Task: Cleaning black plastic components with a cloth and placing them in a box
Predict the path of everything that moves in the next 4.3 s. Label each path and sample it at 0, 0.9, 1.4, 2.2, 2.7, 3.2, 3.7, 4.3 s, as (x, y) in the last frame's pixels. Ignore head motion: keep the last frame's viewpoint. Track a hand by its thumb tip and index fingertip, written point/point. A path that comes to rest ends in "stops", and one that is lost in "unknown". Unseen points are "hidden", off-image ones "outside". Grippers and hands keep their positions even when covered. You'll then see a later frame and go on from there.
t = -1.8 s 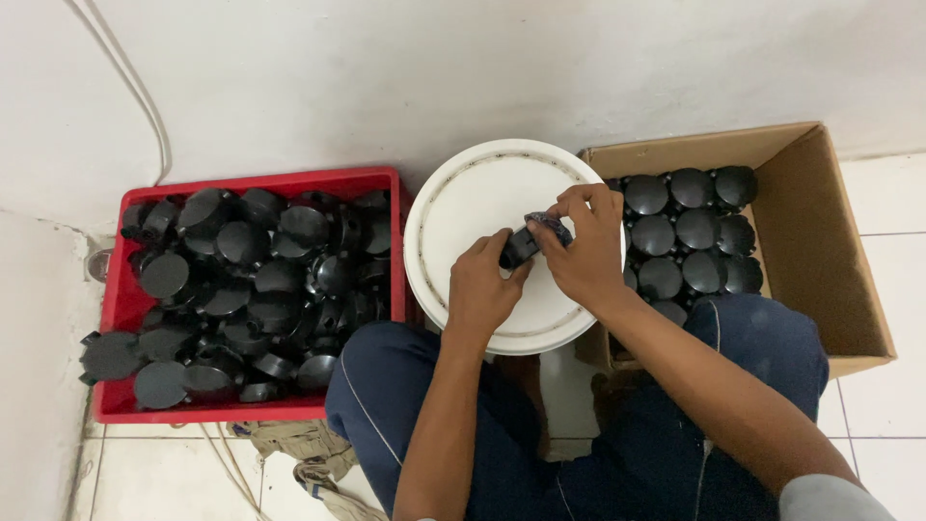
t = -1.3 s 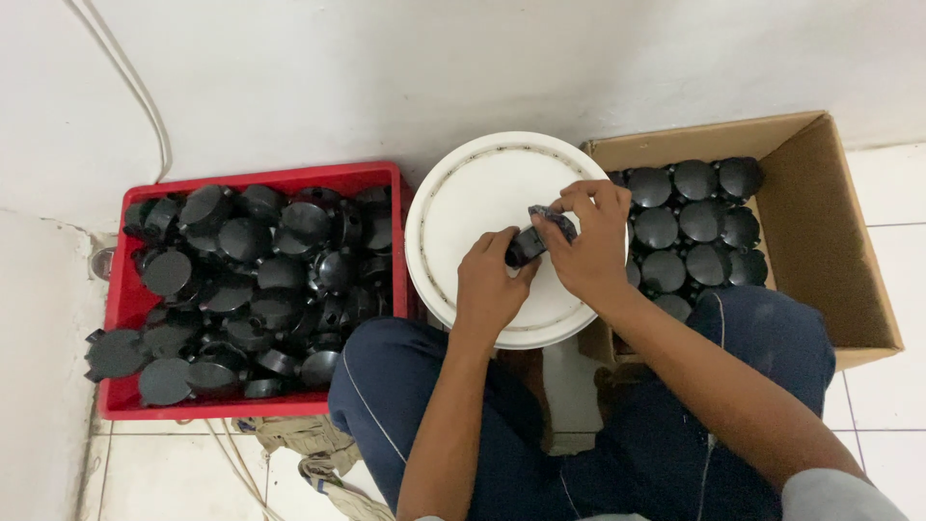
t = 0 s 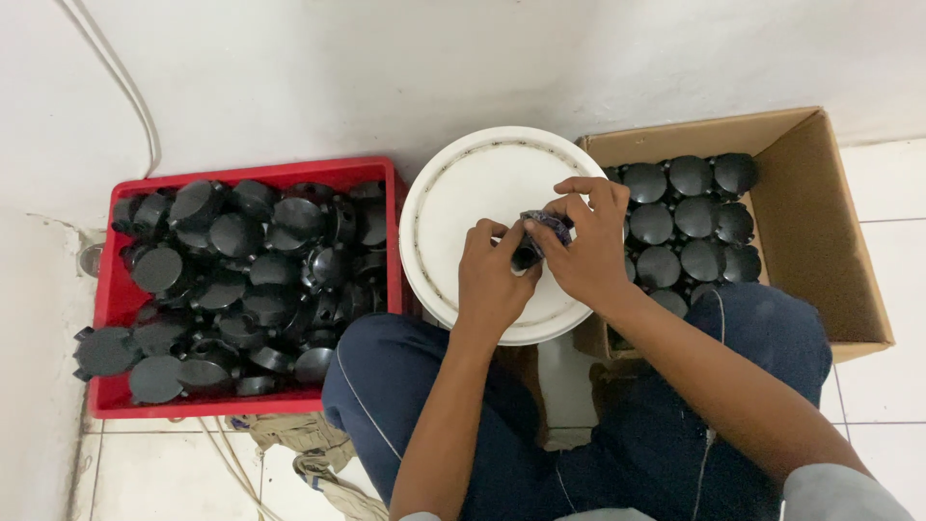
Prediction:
small blue patterned cloth: (546, 223) (539, 248) (570, 249) (564, 259) (579, 252) (616, 212) (577, 233) (568, 256)
left hand: (536, 262)/(525, 225) (526, 251)/(518, 209) (545, 250)/(537, 217) (536, 248)/(533, 217) (547, 261)/(541, 223) (549, 250)/(535, 213) (549, 248)/(541, 211) (531, 263)/(540, 229)
right hand: (530, 219)/(550, 220) (558, 245)/(541, 233) (568, 244)/(558, 247) (559, 254)/(547, 255) (596, 254)/(565, 242) (621, 218)/(605, 209) (596, 239)/(577, 229) (579, 258)/(562, 264)

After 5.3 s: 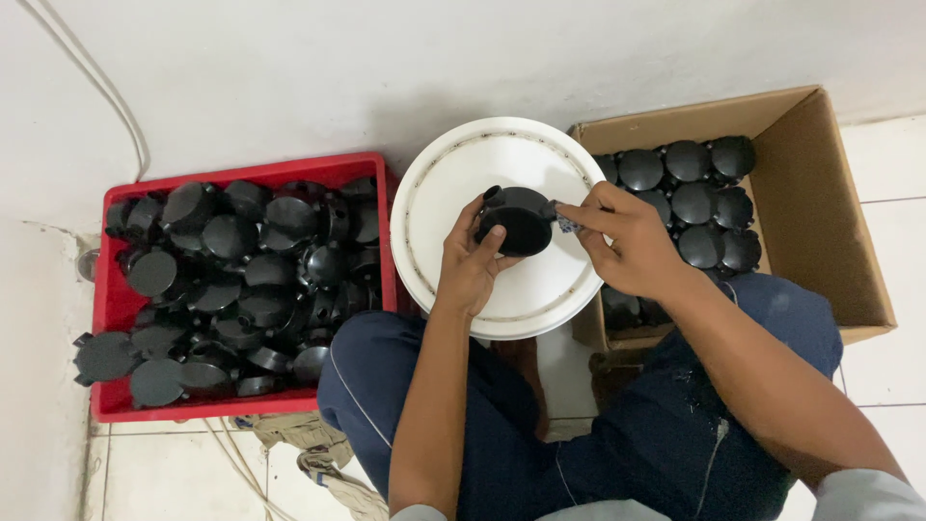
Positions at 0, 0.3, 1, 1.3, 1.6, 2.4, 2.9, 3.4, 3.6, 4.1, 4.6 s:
black round plastic component: (515, 221) (528, 227) (523, 232) (527, 228) (526, 223) (526, 229) (527, 225) (526, 224) (518, 226) (507, 201) (503, 200)
small blue patterned cloth: (567, 220) (593, 222) (557, 219) (552, 204) (530, 226) (541, 206) (538, 234) (547, 226) (526, 193) (587, 192) (523, 229)
left hand: (502, 228)/(491, 194) (520, 235)/(506, 198) (548, 272)/(492, 194) (544, 268)/(491, 190) (526, 256)/(475, 187) (544, 267)/(470, 184) (541, 258)/(465, 184) (543, 258)/(466, 185) (537, 260)/(465, 186) (498, 211)/(504, 196) (464, 202)/(506, 198)
right hand: (580, 222)/(558, 213) (598, 219)/(586, 216) (561, 219)/(554, 205) (565, 206)/(549, 193) (522, 259)/(508, 252) (558, 236)/(538, 213) (553, 247)/(535, 236) (569, 239)/(547, 229) (524, 229)/(505, 222) (606, 205)/(590, 183) (529, 260)/(505, 249)

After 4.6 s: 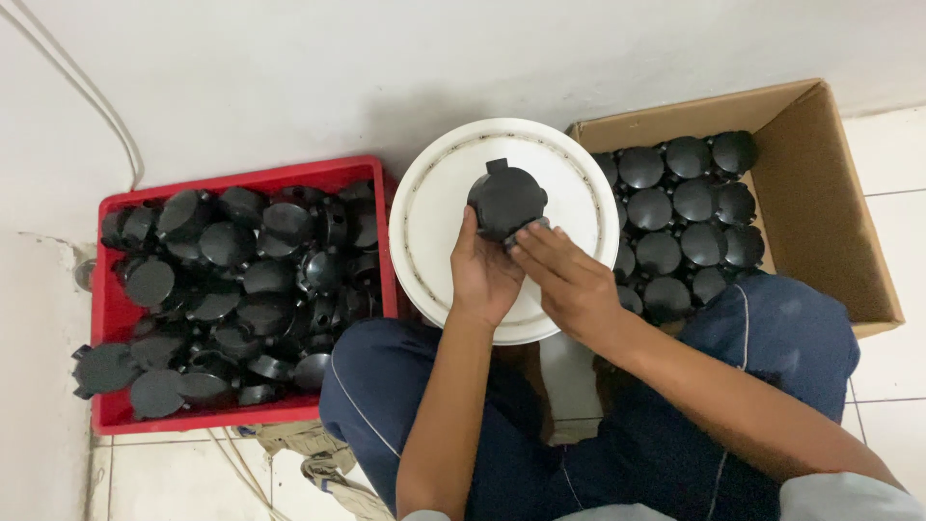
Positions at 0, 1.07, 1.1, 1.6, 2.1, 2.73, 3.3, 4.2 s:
black round plastic component: (506, 203) (499, 216) (489, 214) (476, 215) (662, 223) (784, 209) (755, 199) (744, 194)
small blue patterned cloth: (527, 232) (517, 241) (519, 242) (526, 255) (534, 246) stops
left hand: (466, 206)/(509, 201) (453, 215)/(501, 214) (443, 214)/(494, 211) (430, 216)/(492, 216) (617, 194)/(666, 231) (651, 225)/(652, 239) (729, 205)/(732, 175) (717, 213)/(725, 189)
right hand: (534, 264)/(509, 253) (520, 269)/(500, 263) (524, 271)/(505, 266) (537, 266)/(526, 241) (703, 236)/(714, 170) (802, 215)/(802, 216) (783, 202)/(789, 195) (748, 199)/(774, 202)

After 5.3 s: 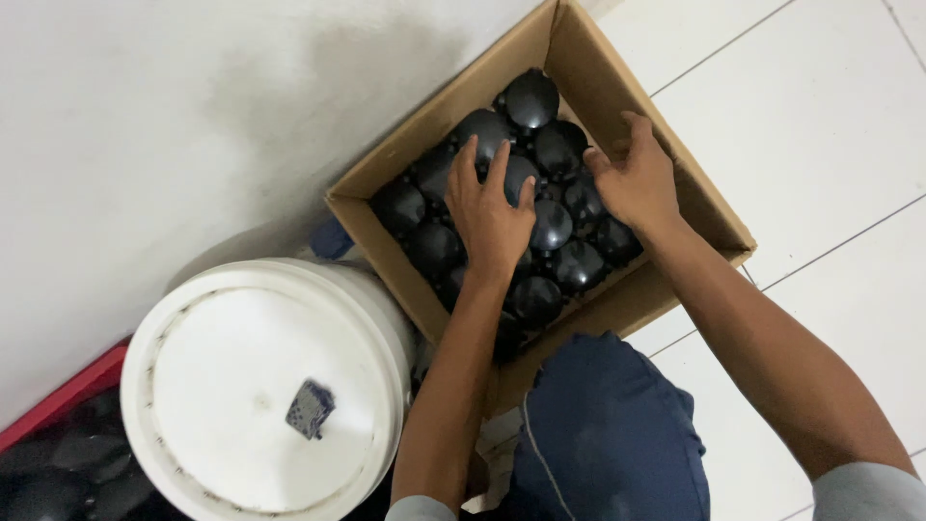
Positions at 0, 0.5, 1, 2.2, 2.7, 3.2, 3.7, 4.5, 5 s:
small blue patterned cloth: (310, 410) (310, 410) (310, 410) (310, 410) (310, 410) (310, 410) (310, 410) (312, 414) (264, 362)
black round plastic component: hidden hidden hidden (146, 413) (89, 474) outside (189, 417) (194, 436) (236, 417)
left hand: (528, 178)/(505, 142) (307, 297)/(226, 268) outside (137, 469)/(95, 467) (92, 500)/(95, 472) outside (153, 422)/(177, 400) (238, 460)/(131, 411) (277, 448)/(172, 391)
right hand: (591, 148)/(624, 116) (364, 242)/(415, 257) outside (142, 399)/(146, 378) (55, 481)/(84, 449) outside (175, 434)/(170, 400) (309, 451)/(295, 445) (260, 389)/(234, 393)

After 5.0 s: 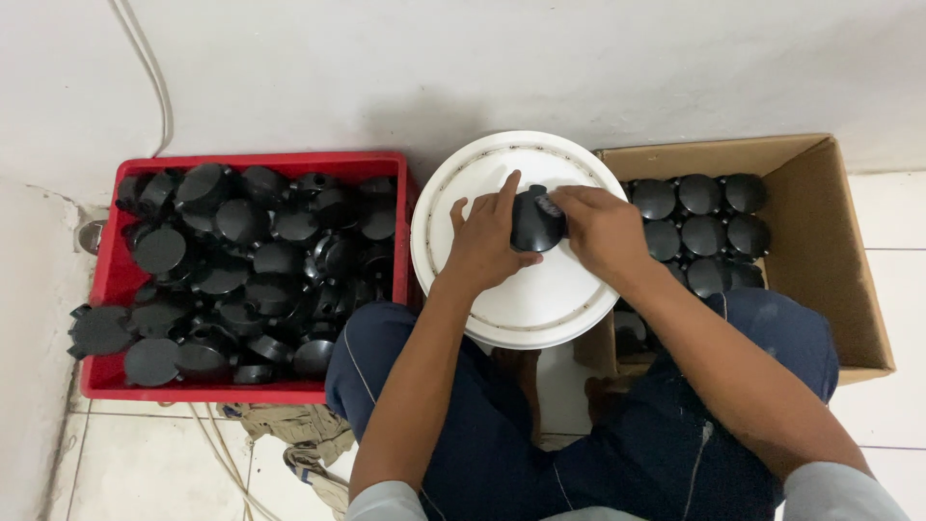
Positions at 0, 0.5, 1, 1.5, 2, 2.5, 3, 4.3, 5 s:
small blue patterned cloth: (550, 207) (549, 217) (541, 229) (537, 233) (605, 215) (594, 211) (578, 253) (579, 214) (606, 218)
black round plastic component: (535, 220) (532, 223) (531, 223) (533, 222) (541, 232) stops
left hand: (536, 261)/(517, 176) (531, 263)/(501, 171) (531, 263)/(496, 171) (528, 257)/(498, 171) (558, 264)/(534, 203) (542, 263)/(546, 218) (544, 262)/(545, 219) (540, 267)/(552, 227) (542, 273)/(525, 189)
right hand: (571, 211)/(554, 203) (569, 225)/(550, 217) (553, 241)/(539, 233) (542, 251)/(526, 246) (609, 218)/(600, 193) (600, 211)/(595, 192) (589, 254)/(576, 242) (574, 214)/(580, 208) (611, 222)/(608, 209)

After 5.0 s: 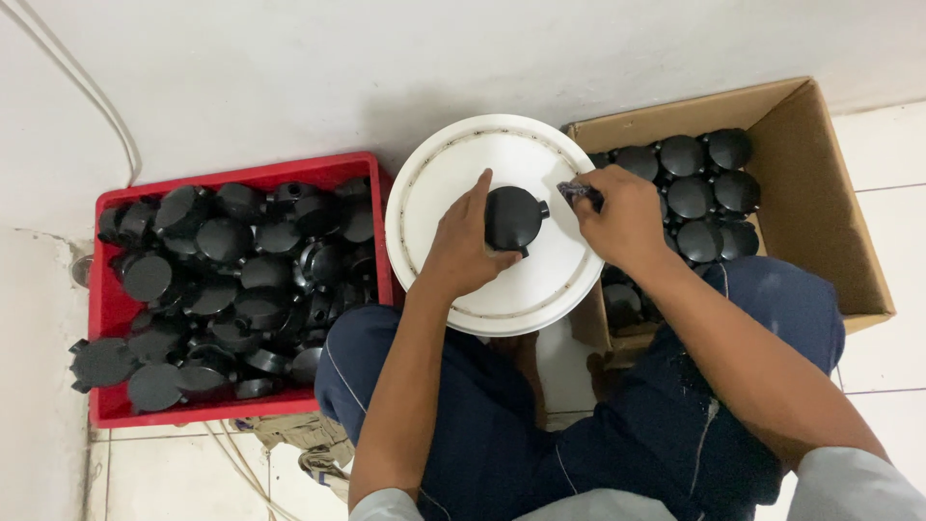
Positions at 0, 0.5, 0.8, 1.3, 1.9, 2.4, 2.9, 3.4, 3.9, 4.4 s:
small blue patterned cloth: (577, 194) (519, 217) (509, 191) (512, 203) (517, 201) (526, 222) (514, 221) (499, 211) (513, 186) (518, 196)
left hand: (515, 258)/(488, 175) (513, 256)/(463, 166) (508, 259)/(461, 163) (506, 260)/(462, 167) (501, 260)/(471, 174) (498, 257)/(469, 169) (496, 256)/(462, 164) (491, 251)/(457, 163) (495, 257)/(455, 162) (497, 257)/(455, 161)
right hand: (581, 198)/(577, 185) (523, 245)/(506, 238) (523, 205)/(506, 193) (531, 215)/(509, 199) (534, 214)/(514, 201) (532, 243)/(516, 237) (514, 255)/(500, 250) (495, 243)/(483, 238) (503, 215)/(488, 208) (533, 217)/(516, 206)

